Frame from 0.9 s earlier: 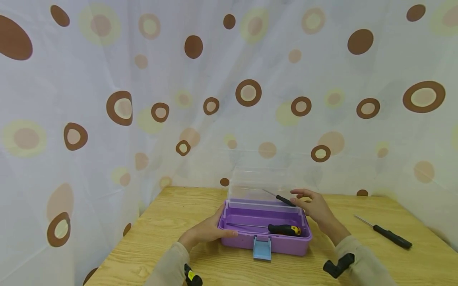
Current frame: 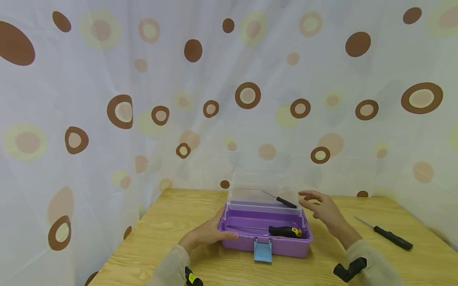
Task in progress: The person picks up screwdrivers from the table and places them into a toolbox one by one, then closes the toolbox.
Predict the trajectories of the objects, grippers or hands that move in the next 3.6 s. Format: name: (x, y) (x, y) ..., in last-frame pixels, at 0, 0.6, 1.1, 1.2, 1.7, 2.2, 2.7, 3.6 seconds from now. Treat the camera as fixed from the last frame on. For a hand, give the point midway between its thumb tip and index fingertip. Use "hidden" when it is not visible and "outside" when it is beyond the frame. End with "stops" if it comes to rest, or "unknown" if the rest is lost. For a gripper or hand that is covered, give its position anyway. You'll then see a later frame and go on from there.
right hand: (301, 194) (311, 198) (321, 200) (322, 200) (331, 203) (339, 205) (349, 209) (370, 212)

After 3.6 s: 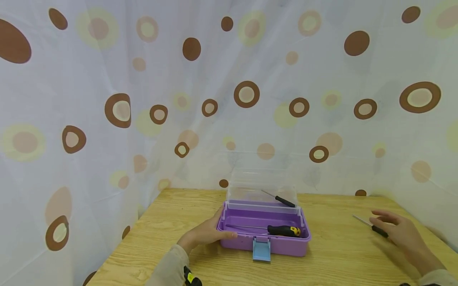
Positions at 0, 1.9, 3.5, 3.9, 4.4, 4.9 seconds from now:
long black-handled screwdriver: (379, 231) (384, 232) (379, 213) (373, 209) (360, 204) (353, 202)
right hand: (368, 211) (390, 234) (388, 212) (379, 208) (367, 205) (361, 204)

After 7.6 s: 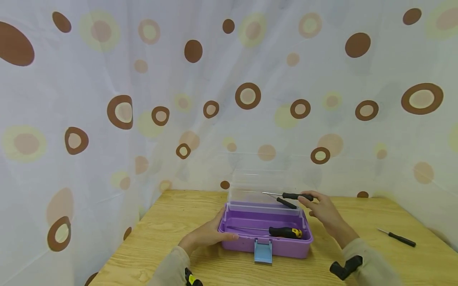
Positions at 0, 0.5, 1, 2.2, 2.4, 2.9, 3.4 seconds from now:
long black-handled screwdriver: (290, 195) (284, 196) (272, 205) stops
right hand: (300, 193) (294, 194) (296, 190) (309, 194) (310, 194) (318, 196) (328, 197)

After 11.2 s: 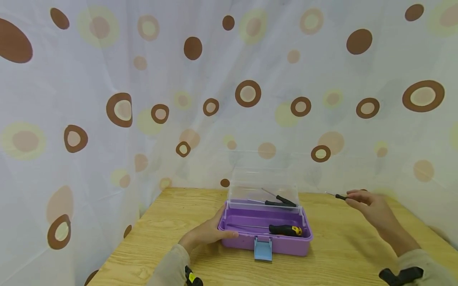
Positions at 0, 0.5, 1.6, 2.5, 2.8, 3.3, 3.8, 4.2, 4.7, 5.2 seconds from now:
small black screwdriver: (344, 198) (326, 197) (294, 196) (287, 201) stops
left hand: (238, 211) (238, 211) (238, 211) (238, 211) (238, 211) (238, 211) (238, 211) (238, 211) (236, 202) (232, 189)
right hand: (346, 195) (328, 195) (297, 194) (291, 192) (294, 190) (292, 196) (295, 190) (294, 190) (295, 190) (301, 185)

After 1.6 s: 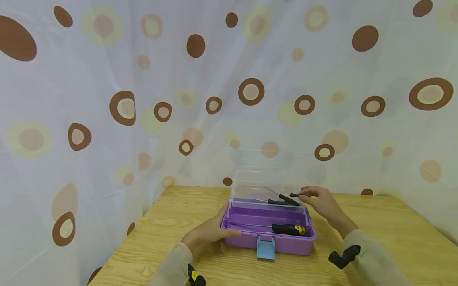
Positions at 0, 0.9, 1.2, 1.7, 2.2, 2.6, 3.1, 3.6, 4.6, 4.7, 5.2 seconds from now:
left hand: (241, 210) (240, 210) (241, 210) (240, 210) (240, 210) (241, 210) (239, 201) (234, 187) (237, 182) stops
right hand: (300, 193) (294, 191) (297, 189) (295, 195) (298, 189) (297, 189) (298, 189) (304, 184) (301, 182) stops

